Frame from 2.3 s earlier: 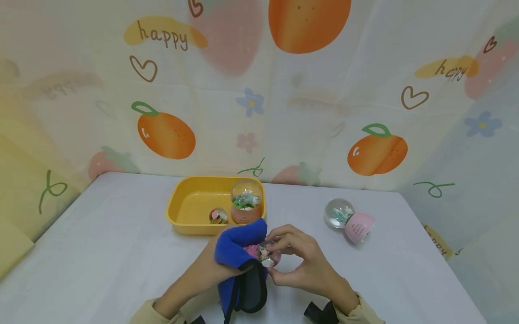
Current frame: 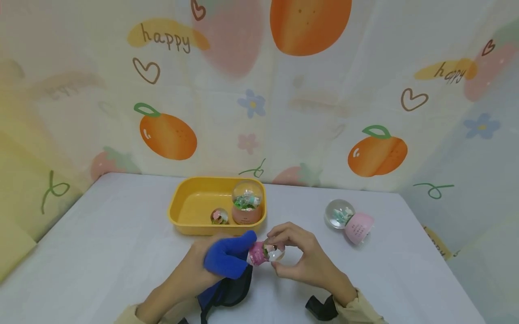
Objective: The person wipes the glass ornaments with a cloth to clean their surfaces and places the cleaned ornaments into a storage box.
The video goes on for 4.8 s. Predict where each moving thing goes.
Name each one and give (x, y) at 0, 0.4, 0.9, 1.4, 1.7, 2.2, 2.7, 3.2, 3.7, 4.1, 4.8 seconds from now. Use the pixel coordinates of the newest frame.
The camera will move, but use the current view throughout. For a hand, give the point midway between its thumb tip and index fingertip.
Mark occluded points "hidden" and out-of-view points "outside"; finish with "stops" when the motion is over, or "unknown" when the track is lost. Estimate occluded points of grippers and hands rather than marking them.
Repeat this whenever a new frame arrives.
blue and dark gray cleaning cloth: (228, 268) (235, 284) stops
small glass globe with bright pink base: (266, 252) (267, 235) (242, 207) (228, 190) (223, 190) (218, 196) (219, 199) stops
left hand: (238, 251) (242, 274) stops
right hand: (266, 253) (265, 235) (240, 209) (224, 191) (217, 191) (212, 196) (214, 199) (216, 197) (212, 195) (222, 191) (252, 200)

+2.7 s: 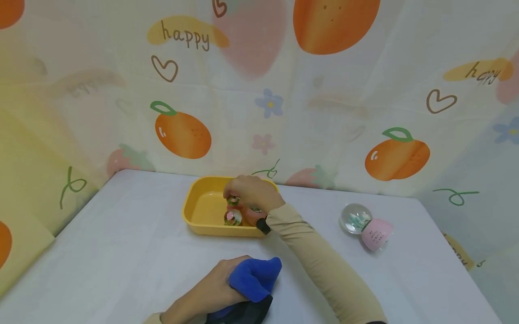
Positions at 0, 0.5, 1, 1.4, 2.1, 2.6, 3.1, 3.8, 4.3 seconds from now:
right hand: (228, 199) (229, 197) (226, 195) (237, 192) (267, 202) (285, 216) (305, 225) (344, 217) (354, 219)

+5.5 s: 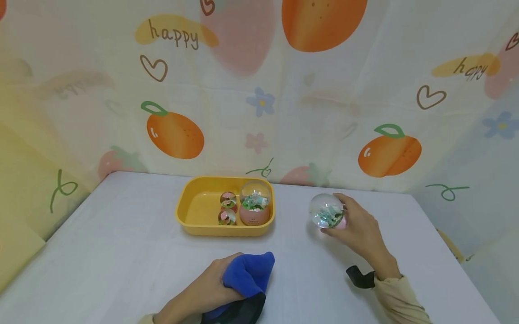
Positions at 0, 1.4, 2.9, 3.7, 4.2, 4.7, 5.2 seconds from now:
blue and dark gray cleaning cloth: (244, 283) (238, 271) (241, 278) (239, 278) (234, 273) (238, 274) (250, 269)
large glass globe with pale pink base: (330, 213) (289, 242) (272, 276) (272, 268) (273, 269) (271, 268) (279, 265)
left hand: (251, 277) (237, 255) (243, 257) (244, 256) (240, 251) (247, 251) (258, 249)
right hand: (324, 213) (281, 243) (256, 272) (259, 265) (260, 272) (261, 271) (265, 269)

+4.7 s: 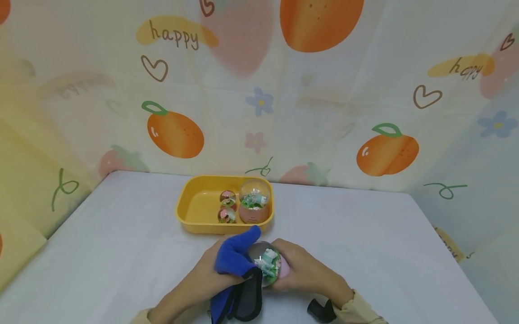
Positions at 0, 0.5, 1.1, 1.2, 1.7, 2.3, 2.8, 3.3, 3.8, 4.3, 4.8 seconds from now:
blue and dark gray cleaning cloth: (238, 271) (249, 266) (242, 268) (242, 269) (249, 262) (244, 257) (246, 258) (250, 260) (245, 258) (237, 253) (248, 258)
large glass globe with pale pink base: (270, 265) (278, 261) (275, 273) (275, 273) (280, 261) (283, 258) (283, 252) (279, 252) (280, 255) (281, 253) (280, 249)
left hand: (246, 248) (258, 246) (249, 243) (249, 243) (255, 241) (248, 234) (254, 237) (254, 241) (250, 235) (242, 233) (254, 237)
right hand: (260, 269) (264, 266) (261, 274) (262, 273) (269, 262) (271, 257) (272, 254) (273, 252) (274, 253) (279, 249) (277, 249)

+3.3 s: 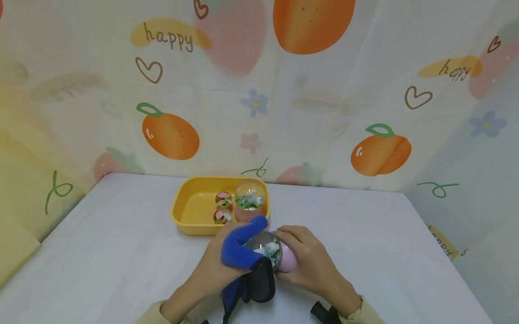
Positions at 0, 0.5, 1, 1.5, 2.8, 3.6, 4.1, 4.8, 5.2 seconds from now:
blue and dark gray cleaning cloth: (246, 260) (241, 258) (232, 254) (243, 258) stops
left hand: (250, 241) (246, 235) (237, 233) (250, 237) (250, 240) (251, 235) (252, 238) stops
right hand: (269, 252) (269, 253) (274, 249) (272, 249) (272, 241) (273, 246) stops

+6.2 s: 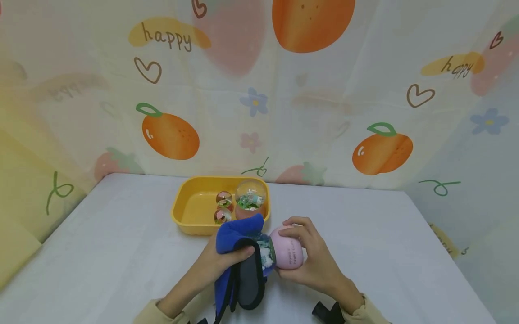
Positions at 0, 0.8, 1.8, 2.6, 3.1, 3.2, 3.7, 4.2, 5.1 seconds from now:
left hand: (248, 235) (249, 236) (254, 245) (253, 243) (249, 241) (250, 241) (252, 242) (251, 240) (248, 231)
right hand: (272, 251) (275, 249) (272, 253) (268, 261) (264, 263) (264, 263) (270, 256) (266, 249) (263, 251)

